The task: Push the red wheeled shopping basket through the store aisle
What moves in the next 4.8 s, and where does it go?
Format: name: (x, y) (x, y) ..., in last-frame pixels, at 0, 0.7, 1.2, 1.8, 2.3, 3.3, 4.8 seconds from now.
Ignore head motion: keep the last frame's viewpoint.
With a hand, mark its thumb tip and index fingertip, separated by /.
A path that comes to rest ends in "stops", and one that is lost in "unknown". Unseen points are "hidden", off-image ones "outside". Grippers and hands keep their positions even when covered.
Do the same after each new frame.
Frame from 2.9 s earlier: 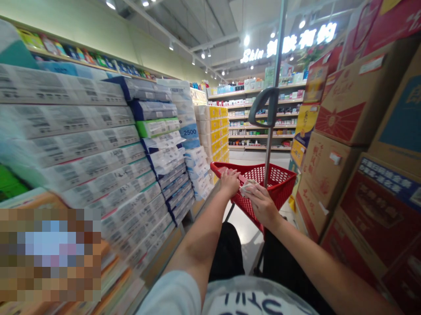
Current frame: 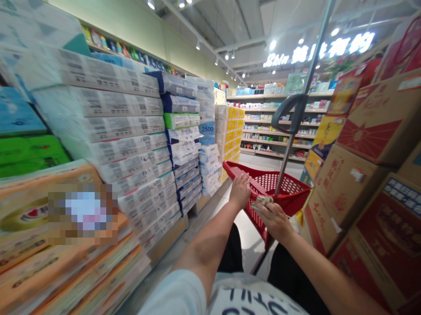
crumpled white wiping cloth: (262, 203) (255, 195) (254, 194) (256, 201) (261, 209) (260, 208) (266, 210)
left hand: (248, 186)/(251, 178) (247, 185)/(250, 178) (251, 189)/(252, 179) (257, 198)/(258, 189) (254, 194)/(257, 185) stops
right hand: (261, 214)/(250, 208) (259, 202)/(251, 190) (257, 200)/(250, 189) (258, 204)/(255, 192) (263, 200)/(260, 188) (263, 198)/(257, 188) (267, 200)/(263, 189)

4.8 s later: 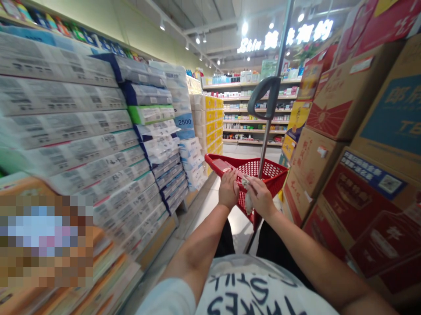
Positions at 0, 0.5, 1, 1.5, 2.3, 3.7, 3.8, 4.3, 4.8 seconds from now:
crumpled white wiping cloth: (248, 195) (250, 193) (246, 190) (236, 175) (228, 175) (237, 175) (236, 176) (251, 178) (253, 180)
left hand: (236, 182)/(239, 172) (235, 182)/(238, 171) (232, 184)/(234, 171) (233, 184)/(234, 170) (227, 177)/(227, 168) (230, 174)/(230, 167) stops
right hand: (248, 186)/(244, 176) (251, 186)/(245, 177) (236, 179)/(235, 183) (238, 178)/(237, 177) (229, 175)/(229, 174) (237, 175)/(236, 179) (236, 179)/(235, 183) (242, 188)/(231, 183) (250, 189)/(239, 183)

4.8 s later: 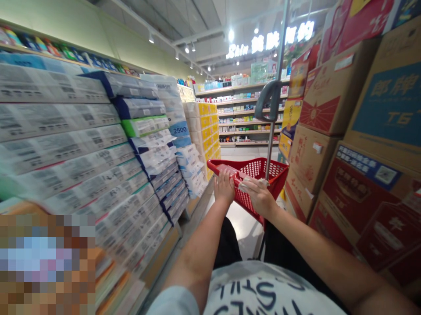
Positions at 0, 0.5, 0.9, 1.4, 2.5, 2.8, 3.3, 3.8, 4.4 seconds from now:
crumpled white wiping cloth: (253, 184) (254, 185) (252, 183) (247, 182) (240, 185) (240, 184) (245, 184) (243, 183) (233, 183)
left hand: (231, 179)/(230, 171) (231, 180)/(231, 172) (244, 171)/(248, 170) (239, 177)/(241, 183) (234, 179)/(237, 187) (233, 179)/(235, 187) (232, 177)/(235, 186) (231, 177)/(235, 185) (229, 174)/(229, 184)
right hand: (250, 192)/(238, 187) (254, 190)/(245, 183) (251, 191)/(242, 185) (249, 187)/(241, 180) (243, 189)/(235, 182) (244, 189)/(236, 182) (246, 190)/(240, 180) (247, 188)/(239, 180) (239, 189)/(231, 182)

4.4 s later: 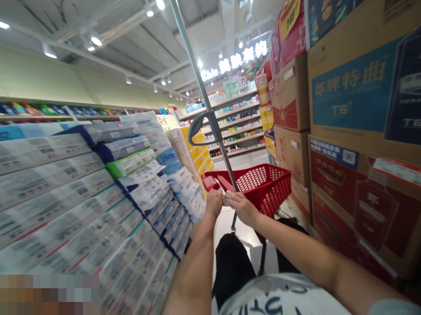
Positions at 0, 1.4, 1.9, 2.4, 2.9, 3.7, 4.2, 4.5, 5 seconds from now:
red wheeled shopping basket: (252, 190) (252, 193) (250, 193) (251, 192) (251, 191) (250, 193) stops
crumpled white wiping cloth: (227, 199) (219, 199) (219, 201) (220, 200) (229, 202) (233, 202) (226, 206) (222, 206) (220, 205)
left hand: (221, 190)/(224, 200) (211, 196)/(219, 197) (212, 198)/(221, 196) (210, 196)/(222, 191) (215, 199)/(222, 200) (234, 207)/(230, 192) (229, 212)/(227, 204) (225, 211)/(225, 202) (219, 208)/(218, 198)
right hand: (234, 203)/(224, 198) (219, 204)/(213, 201) (219, 206)/(214, 202) (220, 206)/(215, 203) (231, 211)/(222, 208) (234, 199)/(228, 192) (226, 207)/(221, 209) (226, 209)/(219, 210) (228, 211)/(216, 200)

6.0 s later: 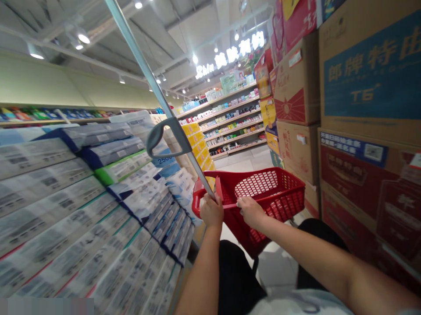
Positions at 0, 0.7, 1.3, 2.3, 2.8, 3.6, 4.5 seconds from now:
crumpled white wiping cloth: (241, 207) (231, 209) hidden (231, 214) (231, 216) (234, 223) (234, 211)
left hand: (215, 194)/(210, 196) (212, 197)/(209, 198) (212, 197)/(208, 198) (214, 199)/(209, 198) (219, 203)/(209, 198) (220, 207)/(212, 200) (224, 205)/(215, 197)
right hand: (243, 209)/(235, 205) (232, 214)/(224, 209) (226, 214)/(221, 213) (234, 216)/(225, 209) (231, 216)/(225, 210) (229, 211)/(225, 208) (237, 216)/(229, 207)

